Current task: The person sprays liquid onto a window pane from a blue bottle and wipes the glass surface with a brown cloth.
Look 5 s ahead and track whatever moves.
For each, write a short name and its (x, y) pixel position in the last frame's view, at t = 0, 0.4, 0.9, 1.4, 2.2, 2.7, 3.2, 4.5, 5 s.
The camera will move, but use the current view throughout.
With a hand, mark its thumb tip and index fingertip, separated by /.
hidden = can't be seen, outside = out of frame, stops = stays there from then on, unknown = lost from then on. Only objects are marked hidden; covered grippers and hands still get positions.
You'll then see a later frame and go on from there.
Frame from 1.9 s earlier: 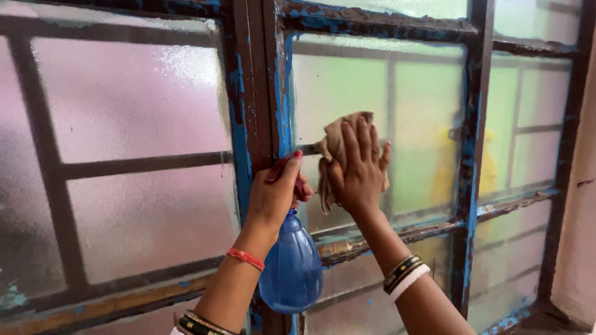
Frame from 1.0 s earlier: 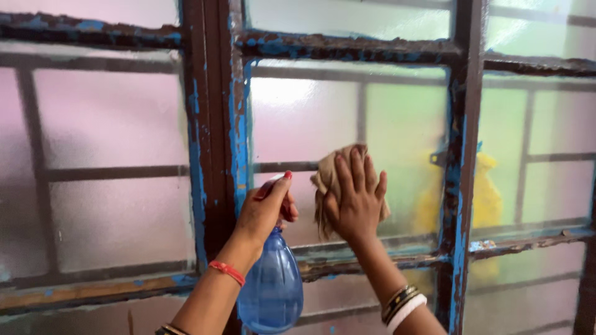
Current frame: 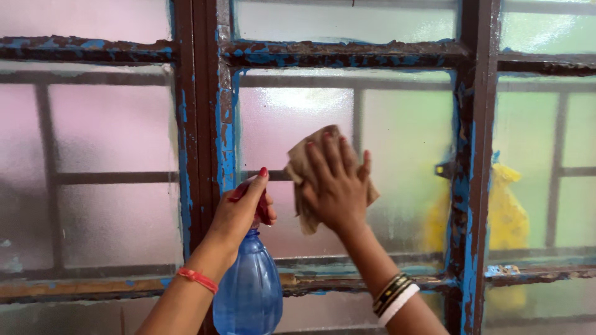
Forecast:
blue spray bottle with red trigger: (248, 269) (233, 264) (241, 260) (241, 260) (282, 256) (338, 262) (378, 251) (346, 210) (349, 209)
brown cloth: (326, 176) (296, 206) (320, 170) (297, 198) (336, 206) (413, 212) (443, 196) (428, 155) (421, 148)
left hand: (263, 174)/(269, 203) (249, 168)/(255, 197) (258, 168)/(264, 193) (254, 169)/(262, 193) (295, 159)/(298, 186) (356, 168)/(355, 197) (398, 167)/(397, 194) (365, 127)/(365, 153) (363, 127)/(365, 157)
right hand: (306, 178)/(312, 144) (270, 212)/(278, 175) (299, 170)/(310, 135) (269, 202)/(279, 165) (307, 212)/(316, 175) (392, 213)/(402, 178) (422, 196)/(437, 164) (409, 153)/(426, 120) (401, 145)/(421, 112)

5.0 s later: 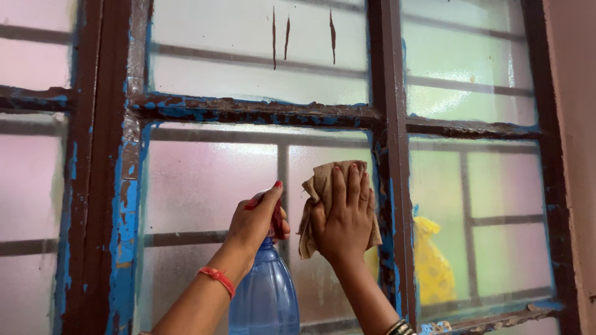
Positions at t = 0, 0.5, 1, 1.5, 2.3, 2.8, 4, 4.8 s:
blue spray bottle with red trigger: (264, 279) (204, 281) (171, 282) (115, 280) (96, 272) (91, 277) (35, 281) outside
brown cloth: (339, 207) (318, 198) (274, 218) (225, 209) (201, 219) (206, 186) (180, 181) (56, 210)
left hand: (279, 186)/(282, 217) (227, 182)/(235, 210) (199, 176)/(213, 193) (150, 171)/(156, 198) (117, 163)/(138, 196) (116, 167)/(137, 198) (59, 163)/(67, 193) outside
right hand: (320, 204)/(337, 170) (299, 194)/(316, 158) (260, 218)/(270, 178) (207, 214)/(215, 173) (179, 223)/(189, 183) (185, 182)/(200, 144) (163, 182)/(166, 138) (33, 211)/(45, 161)

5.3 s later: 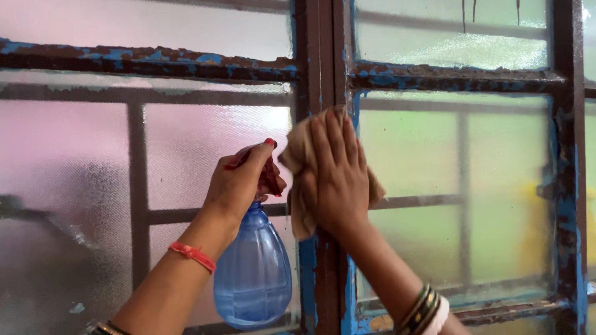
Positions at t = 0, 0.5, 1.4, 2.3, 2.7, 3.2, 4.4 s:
blue spray bottle with red trigger: (252, 249) (251, 255) (257, 261) (252, 270) (166, 272) (134, 244) (27, 253)
brown cloth: (328, 170) (328, 200) (327, 172) (326, 205) (254, 204) (238, 155) (171, 160)
left hand: (268, 143)/(276, 170) (263, 149)/(279, 163) (264, 154)/(274, 180) (258, 154)/(262, 190) (191, 156)/(197, 192) (165, 126)/(170, 166) (51, 124)/(79, 161)
right hand: (310, 166)/(321, 120) (309, 202)/(322, 156) (303, 171)/(320, 125) (297, 206)/(312, 158) (217, 203)/(227, 155) (202, 146)/(219, 97) (136, 152)/(153, 100)

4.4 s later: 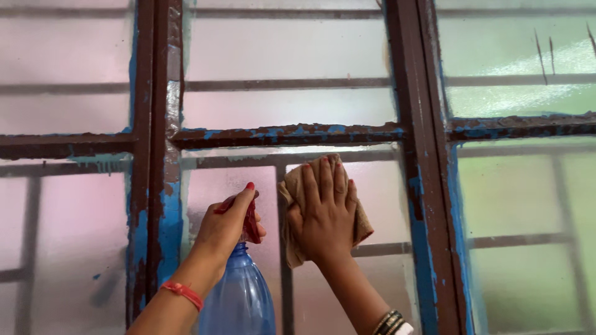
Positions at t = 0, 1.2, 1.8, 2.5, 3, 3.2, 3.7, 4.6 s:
blue spray bottle with red trigger: (237, 283) (130, 316) outside outside outside outside outside outside
brown cloth: (322, 209) (214, 248) (229, 242) (241, 254) (265, 314) (292, 285) (298, 315) (383, 300)
left hand: (249, 188)/(259, 213) (159, 208)/(168, 236) (168, 220)/(178, 246) (169, 255)/(185, 276) (201, 287)/(213, 307) (208, 290)/(215, 320) (240, 296)/(249, 322) (303, 277)/(309, 306)
right hand: (296, 204)/(310, 165) (178, 257)/(177, 214) (194, 244)/(201, 203) (212, 252)/(225, 210) (234, 316)/(241, 271) (265, 285)/(273, 244) (266, 321)/(274, 277) (354, 304)/(358, 260)

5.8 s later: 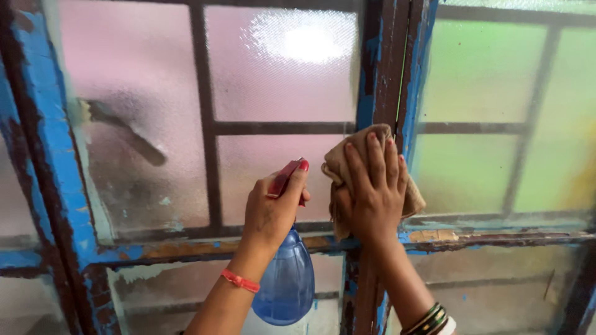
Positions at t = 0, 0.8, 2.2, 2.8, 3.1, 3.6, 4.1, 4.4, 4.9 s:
blue spray bottle with red trigger: (283, 261) (274, 304) outside outside outside outside outside outside outside
brown cloth: (371, 180) (364, 225) (298, 283) (269, 296) (293, 301) (253, 299) (198, 305) (220, 307) (186, 317)
left hand: (305, 164)/(305, 197) (285, 214)/(293, 237) (254, 265)/(256, 257) (215, 284)/(221, 288) (208, 287)/(218, 309) (174, 290)/(185, 308) (135, 302)/(152, 306) (127, 304)/(143, 312) (119, 318)/(134, 320)
right hand: (345, 181)/(351, 145) (343, 226)/(351, 193) (274, 293)/(284, 261) (245, 303)/(252, 272) (276, 306)/(287, 273) (234, 309)/(239, 276) (173, 319)/(173, 286) (201, 314)/(206, 281) (157, 334)/(155, 301)

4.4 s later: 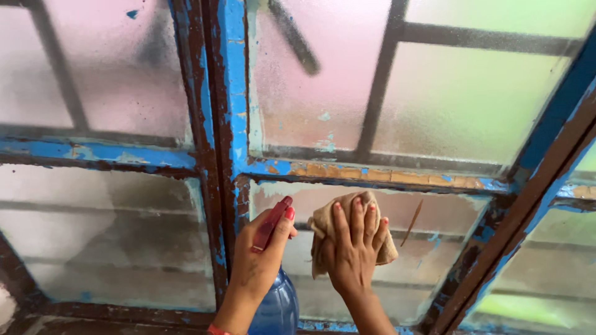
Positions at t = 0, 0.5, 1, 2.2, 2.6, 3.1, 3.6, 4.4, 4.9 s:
blue spray bottle with red trigger: (275, 293) (259, 297) (256, 299) (273, 303) (316, 307) (391, 315) (451, 320) (484, 280) (495, 250)
brown cloth: (350, 232) (312, 236) (317, 234) (340, 236) (381, 258) (454, 254) (497, 254) (527, 219) (554, 176)
left hand: (289, 216)/(294, 224) (275, 227)/(280, 230) (272, 221)/(278, 228) (296, 232)/(297, 239) (337, 239)/(338, 241) (415, 248)/(409, 245) (480, 251)/(467, 253) (524, 202)/(517, 197) (557, 159)/(541, 178)
right hand: (328, 235)/(337, 205) (283, 245)/(284, 217) (289, 242)/(291, 213) (315, 244)/(326, 212) (358, 267)/(364, 237) (439, 265)/(443, 233) (470, 257)/(489, 229) (496, 221)/(512, 188) (522, 179)/(545, 140)

